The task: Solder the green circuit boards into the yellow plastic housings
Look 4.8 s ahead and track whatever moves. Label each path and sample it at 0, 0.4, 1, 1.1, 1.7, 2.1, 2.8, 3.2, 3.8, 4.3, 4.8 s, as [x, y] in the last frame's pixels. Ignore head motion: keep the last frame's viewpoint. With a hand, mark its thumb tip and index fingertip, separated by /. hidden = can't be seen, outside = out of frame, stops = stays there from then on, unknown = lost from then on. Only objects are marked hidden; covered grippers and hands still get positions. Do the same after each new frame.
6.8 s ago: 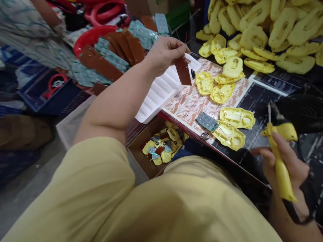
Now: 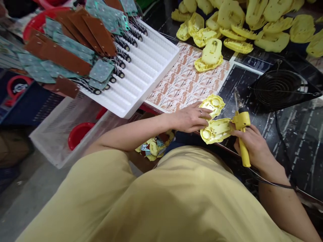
yellow soldering gun: [243, 131] [252, 140] [255, 132] [252, 134] [236, 135] [249, 131] [235, 125] [249, 128] [248, 128] [237, 92] [255, 112]
yellow plastic housing: [212, 106] [211, 101] [219, 103] [223, 104] [221, 105] [221, 105] [221, 105] [221, 105] [221, 105] [216, 103] [224, 111]
yellow plastic housing: [217, 130] [229, 126] [237, 128] [234, 132] [216, 133] [219, 131] [214, 122] [216, 123] stops
green and brown circuit board: hidden hidden hidden hidden hidden hidden [181, 54] [200, 118] [194, 121] [194, 95] hidden
left hand: [204, 127]/[205, 129] [198, 113]/[204, 109] [211, 113]/[216, 102] [215, 113]/[220, 104] [204, 102]/[208, 97] [122, 42]/[100, 11] [178, 46]/[183, 41] [188, 130]/[192, 129] [211, 111]/[211, 115] [216, 82]/[214, 87] [217, 105]/[220, 107]
right hand: [236, 137]/[227, 134] [233, 141]/[236, 140] [238, 139]/[241, 129] [235, 141]/[237, 131] [229, 140]/[227, 130] [231, 131]/[236, 126] [220, 133]/[221, 126] [226, 134]/[232, 127] [227, 133]/[231, 127] [225, 99]/[225, 95] [234, 120]/[236, 114]

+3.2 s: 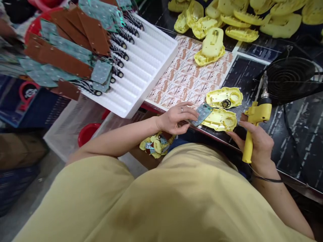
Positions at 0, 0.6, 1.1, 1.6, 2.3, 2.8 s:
yellow soldering gun: [254, 123] [253, 123] [241, 85] [261, 106] [266, 140] [267, 137]
yellow plastic housing: [224, 97] [224, 97] [219, 99] [228, 106] stops
green and brown circuit board: [201, 114] [196, 118] [195, 90] hidden hidden hidden
left hand: [190, 127]/[194, 126] [213, 107]/[214, 111] [218, 76]/[216, 81] [220, 100]/[222, 102] [217, 99]/[221, 101] [217, 99]/[221, 102]
right hand: [230, 130]/[236, 123] [231, 130]/[235, 123] [228, 93]/[228, 89] [237, 115]/[240, 109] [249, 135]/[257, 135] [251, 133]/[260, 138]

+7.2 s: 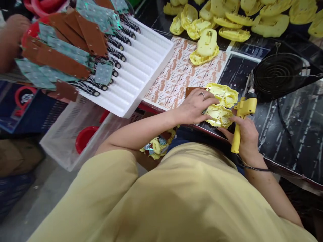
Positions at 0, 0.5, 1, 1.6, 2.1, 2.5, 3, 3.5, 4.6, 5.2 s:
yellow soldering gun: [242, 116] [250, 120] [288, 149] [266, 140] [278, 141] [271, 149] [260, 151] [274, 153] [274, 135] [276, 139]
yellow plastic housing: [222, 95] [222, 95] [222, 95] [222, 95] [222, 95] [222, 95] [222, 95] [222, 95] [222, 95] [145, 123]
yellow plastic housing: [219, 116] [221, 116] [223, 117] [223, 117] [223, 117] [223, 117] [223, 117] [223, 117] [223, 117] [153, 138]
green and brown circuit board: [192, 92] [192, 92] [192, 92] [192, 92] [192, 92] [192, 92] [192, 92] [192, 92] [201, 94] hidden
green and brown circuit board: [181, 98] [187, 101] [186, 102] [186, 102] [186, 102] [185, 102] [185, 102] [186, 102] [196, 105] hidden
left hand: [214, 118]/[218, 104] [210, 113]/[211, 116] [212, 112]/[212, 116] [212, 112]/[210, 115] [212, 112]/[211, 113] [212, 112]/[210, 113] [211, 116]/[209, 119] [211, 115]/[209, 118] [196, 117]/[206, 95] [140, 142]/[145, 134]
right hand: [220, 126]/[226, 119] [225, 125]/[231, 121] [268, 146]/[285, 136] [252, 141]/[254, 140] [256, 141]/[275, 131] [259, 146]/[265, 147] [246, 148]/[253, 152] [253, 147]/[261, 153] [260, 128]/[274, 122] [261, 132]/[280, 126]

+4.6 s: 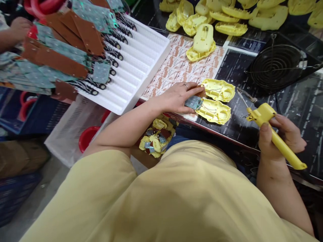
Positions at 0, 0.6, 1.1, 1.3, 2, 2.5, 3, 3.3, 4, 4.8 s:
yellow soldering gun: [272, 129] [273, 134] [258, 127] [264, 126] [247, 109] [236, 111] [243, 116] [250, 121] [250, 124] [248, 122]
yellow plastic housing: [219, 90] [142, 120] hidden hidden hidden hidden hidden hidden hidden hidden
yellow plastic housing: [214, 111] [150, 134] hidden hidden hidden hidden hidden hidden hidden hidden
yellow plastic housing: [203, 38] [203, 38] [204, 35] [208, 51] [214, 92] [201, 87] [227, 96] [227, 96] [227, 96] [219, 99]
yellow plastic housing: [199, 54] [199, 54] [199, 54] [201, 64] [212, 103] [213, 110] [220, 118] [227, 121] [229, 122] [221, 124]
yellow plastic housing: hidden hidden hidden [198, 34] [209, 50] [209, 50] [209, 50] [209, 50] [200, 39] [193, 43]
yellow plastic housing: hidden hidden hidden hidden [203, 70] [203, 70] [207, 85] [204, 80] [201, 80] [198, 79]
yellow plastic housing: hidden hidden hidden hidden [214, 63] [214, 63] [215, 64] [215, 65] [193, 54] [186, 53]
left hand: [193, 114]/[203, 92] [138, 139]/[143, 132] [210, 49]/[205, 29] [207, 66]/[205, 50] [208, 101]/[214, 90] [194, 74]/[196, 80] [217, 89]/[222, 85] [204, 80]/[216, 77] [197, 53]/[199, 48] [214, 100]/[218, 87]
right hand: [257, 123]/[271, 116] [258, 127]/[277, 120] [244, 122]/[253, 115] [246, 122]/[259, 115] [219, 120]/[226, 114] [217, 122]/[219, 115] [223, 125]/[227, 117] [228, 130]/[232, 122] [229, 131]/[233, 123] [227, 128]/[230, 119]

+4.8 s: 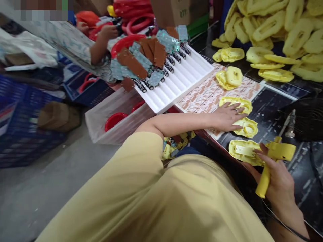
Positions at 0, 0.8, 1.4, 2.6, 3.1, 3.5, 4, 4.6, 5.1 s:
yellow soldering gun: [273, 159] [271, 150] [275, 151] [276, 152] [276, 151] [277, 152] [276, 152] [273, 147] outside
yellow plastic housing: [245, 127] [232, 119] stops
yellow plastic housing: [246, 152] [243, 145] [243, 144] [243, 144] [242, 143] [243, 144] [244, 145] [235, 138] [239, 140]
green and brown circuit board: [155, 78] [155, 78] [155, 78] [155, 78] [155, 78] [158, 78] [157, 77] [206, 118] [209, 119]
left hand: [238, 126]/[245, 115] [158, 67]/[156, 75] [157, 72]/[157, 73] [157, 71]/[158, 70] [156, 71]/[160, 73] [165, 75]/[165, 75] [172, 57]/[167, 61] [228, 122]/[229, 121] [231, 132]/[233, 134]
right hand: [246, 158]/[253, 150] [243, 147]/[252, 140] [249, 149]/[254, 146] [252, 149]/[256, 147] [253, 148]/[258, 144] [252, 149]/[257, 148] [248, 154]/[256, 147] [239, 151]/[251, 145] [302, 191]/[322, 177]

